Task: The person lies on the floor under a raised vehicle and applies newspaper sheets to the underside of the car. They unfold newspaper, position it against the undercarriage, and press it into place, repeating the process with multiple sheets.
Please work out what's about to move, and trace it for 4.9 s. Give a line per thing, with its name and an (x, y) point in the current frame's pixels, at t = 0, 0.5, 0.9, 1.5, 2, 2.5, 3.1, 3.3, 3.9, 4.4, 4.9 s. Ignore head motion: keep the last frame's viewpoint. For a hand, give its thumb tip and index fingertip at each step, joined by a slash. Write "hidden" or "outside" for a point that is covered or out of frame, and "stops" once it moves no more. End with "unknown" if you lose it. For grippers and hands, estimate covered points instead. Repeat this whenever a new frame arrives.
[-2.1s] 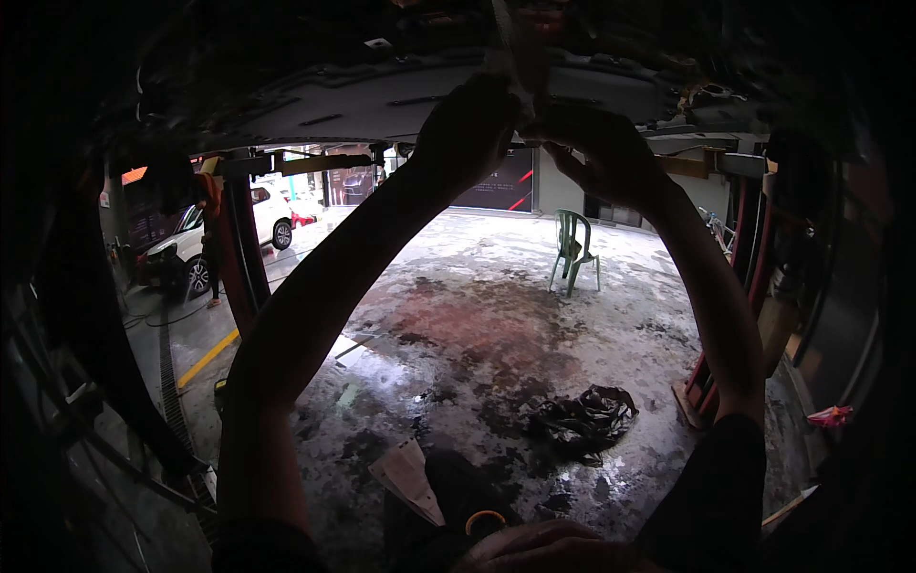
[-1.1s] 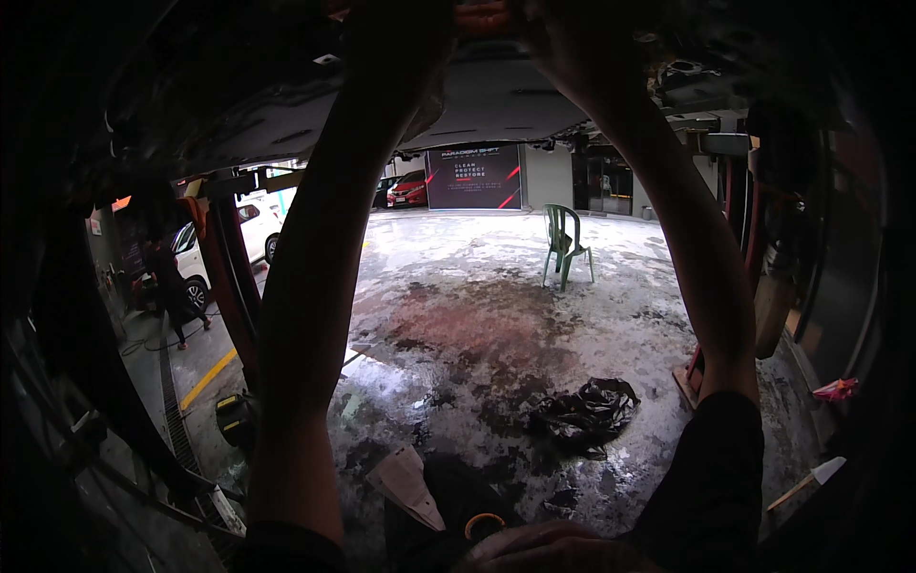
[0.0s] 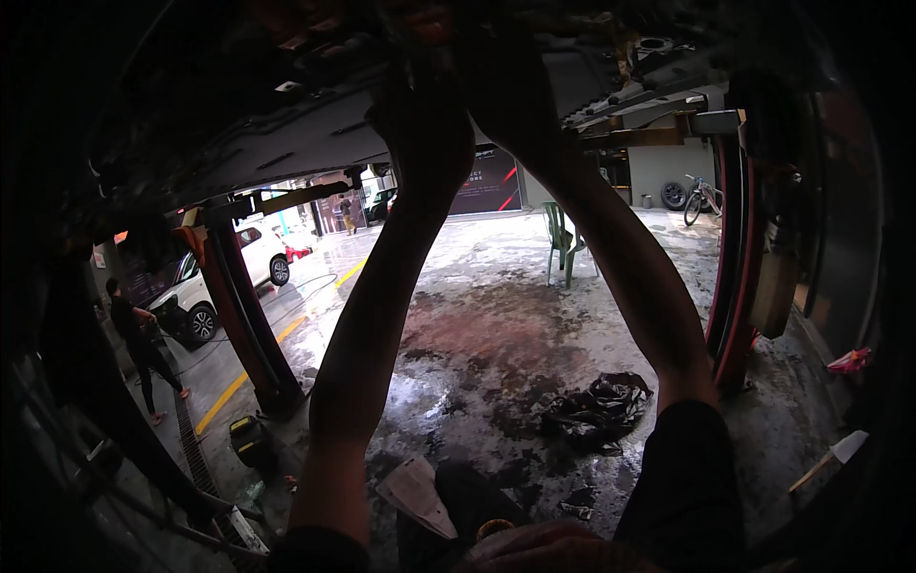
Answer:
newspaper sheet: (434, 64) (504, 124) (491, 86) (511, 54) (487, 48) (430, 15) (424, 14) (417, 24) (414, 39) (426, 20) (322, 48)
left hand: (447, 89)/(419, 48) (468, 50)/(461, 42) (480, 62)/(470, 52) (478, 73)/(498, 45) (466, 39)/outside (467, 83)/(463, 21) (486, 93)/(466, 29) (461, 111)/(446, 51) (427, 102)/(387, 41) (433, 96)/(403, 46) (230, 32)/(205, 31)
right hand: (456, 43)/(459, 7) (466, 40)/(457, 26) (490, 72)/(483, 30) outside (484, 30)/outside (486, 13)/outside (486, 17)/outside (486, 38)/(473, 3) (504, 69)/(466, 21) (508, 76)/(470, 34) outside

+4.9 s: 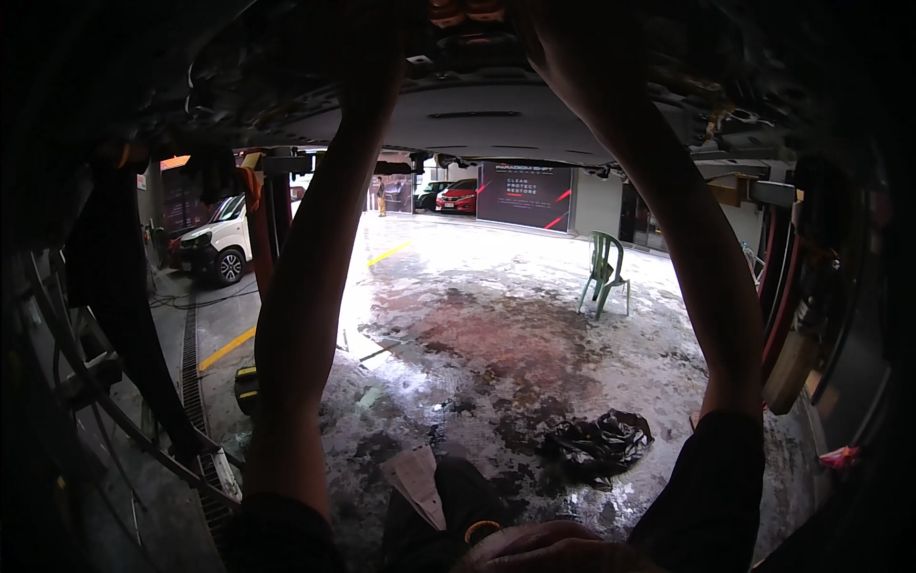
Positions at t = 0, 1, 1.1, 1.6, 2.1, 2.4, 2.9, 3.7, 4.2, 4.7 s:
newspaper sheet: (479, 36) (528, 28) (503, 31) (570, 77) (613, 59) (589, 54) (583, 59) (579, 50) (603, 67) (584, 53)
left hand: outside (462, 6)/outside outside (523, 64)/(513, 21) (587, 18)/outside (590, 20)/outside (579, 52)/outside (608, 27)/outside (612, 39)/outside (607, 45)/outside
right hand: outside (577, 50)/(572, 34) (559, 62)/(549, 46) (617, 114)/(614, 95) (665, 46)/(657, 36) (604, 27)/outside (574, 46)/(616, 3) (611, 72)/(606, 19) (617, 102)/(618, 62) (642, 44)/(638, 10)

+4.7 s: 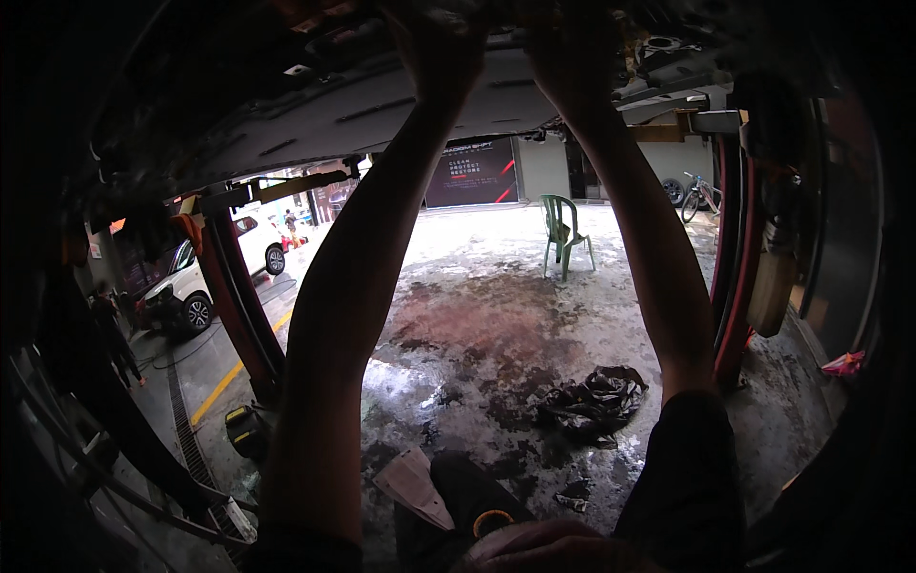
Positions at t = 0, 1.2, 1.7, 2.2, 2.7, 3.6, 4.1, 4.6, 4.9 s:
newspaper sheet: (465, 17) outside outside (475, 8) (454, 4) outside outside (461, 5) (451, 12)
left hand: (492, 3)/outside outside outside outside outside outside outside outside outside

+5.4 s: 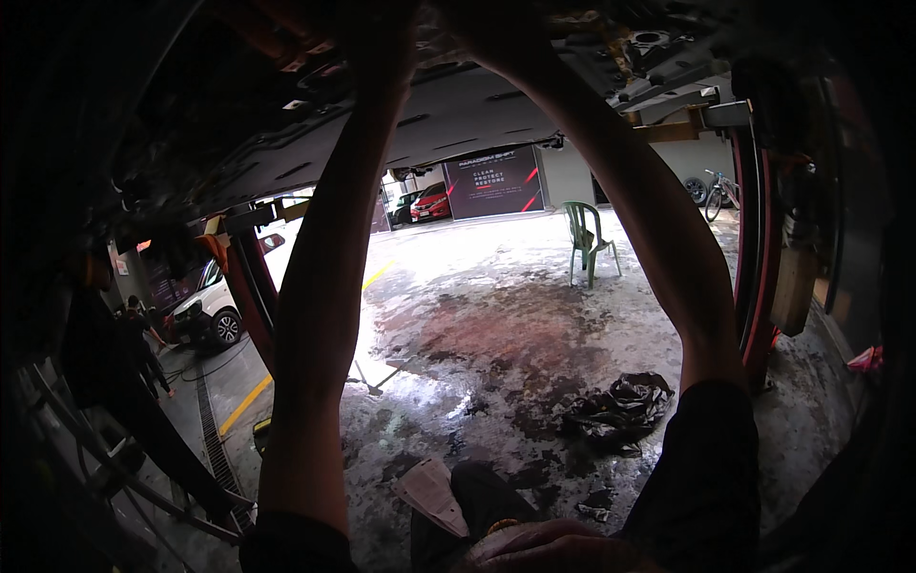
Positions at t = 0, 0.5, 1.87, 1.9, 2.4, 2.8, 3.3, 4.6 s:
newspaper sheet: (434, 36) (429, 35) (396, 48) (395, 51) (406, 38) (406, 39) (405, 37) (421, 41)
left hand: outside (405, 9)/outside (308, 0)/outside outside (372, 41)/(344, 13) outside outside (357, 21)/outside
right hand: outside (447, 9)/outside outside outside outside outside outside (488, 3)/outside

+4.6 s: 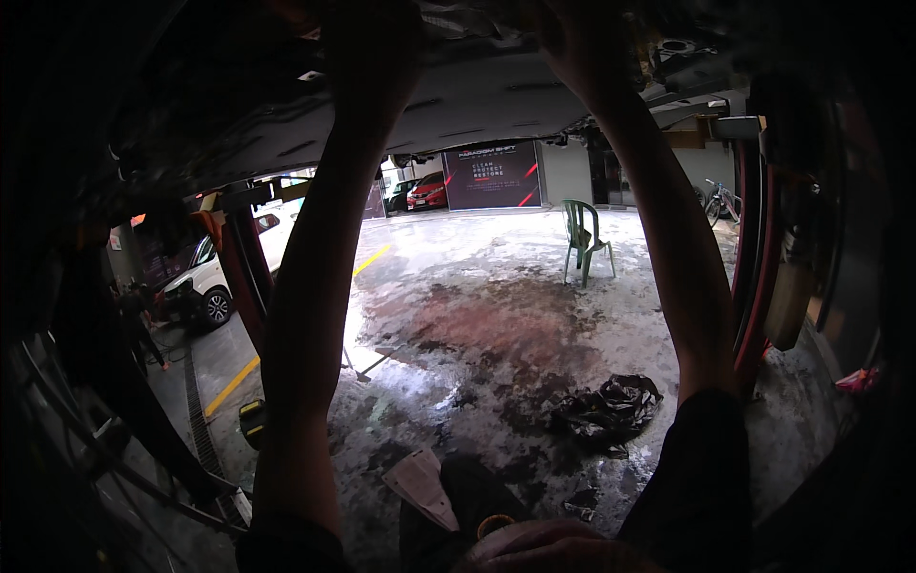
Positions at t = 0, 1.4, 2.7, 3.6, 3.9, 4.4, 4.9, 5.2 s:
newspaper sheet: (458, 20) (466, 21) (454, 31) (488, 40) (470, 41) (506, 26) (433, 55) (440, 52)
left hand: outside outside (420, 32)/outside (448, 31)/outside (447, 33)/outside (478, 30)/(443, 20) (411, 14)/(399, 21) (475, 25)/(431, 6)
right hand: outside outside (476, 25)/outside (526, 22)/(524, 9) (504, 21)/outside (553, 18)/(550, 9) (443, 51)/(439, 30) (454, 82)/(431, 45)

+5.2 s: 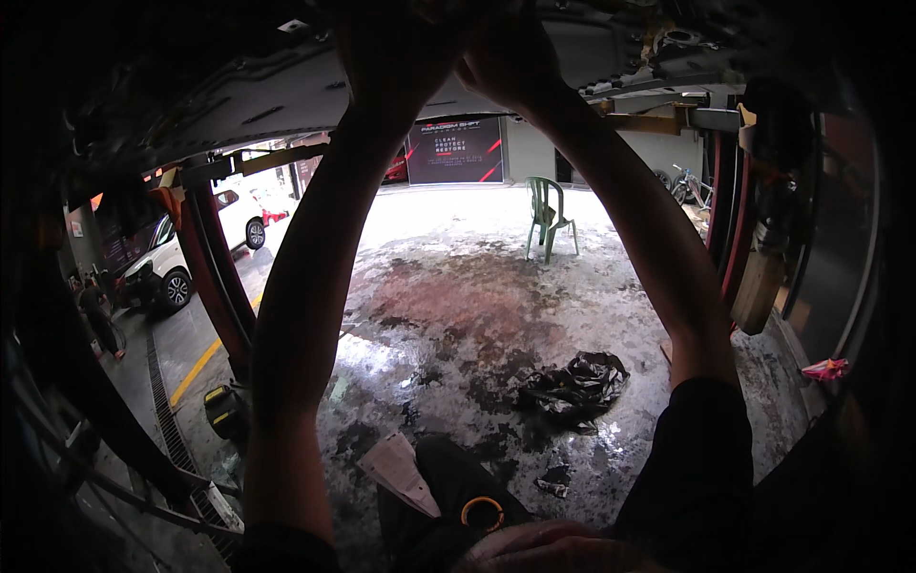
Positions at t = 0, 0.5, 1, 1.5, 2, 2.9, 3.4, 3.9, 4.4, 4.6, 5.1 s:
newspaper sheet: (441, 10) (464, 7) (465, 28) (484, 11) outside outside outside outside hidden hidden hidden
left hand: outside outside (458, 5)/outside (445, 42)/outside (453, 56)/outside (443, 63)/(455, 15) outside outside outside outside (356, 374)/(353, 350)
right hand: (446, 45)/(427, 3) (507, 1)/outside outside outside outside outside outside outside outside (540, 83)/(542, 70) (500, 468)/(497, 460)

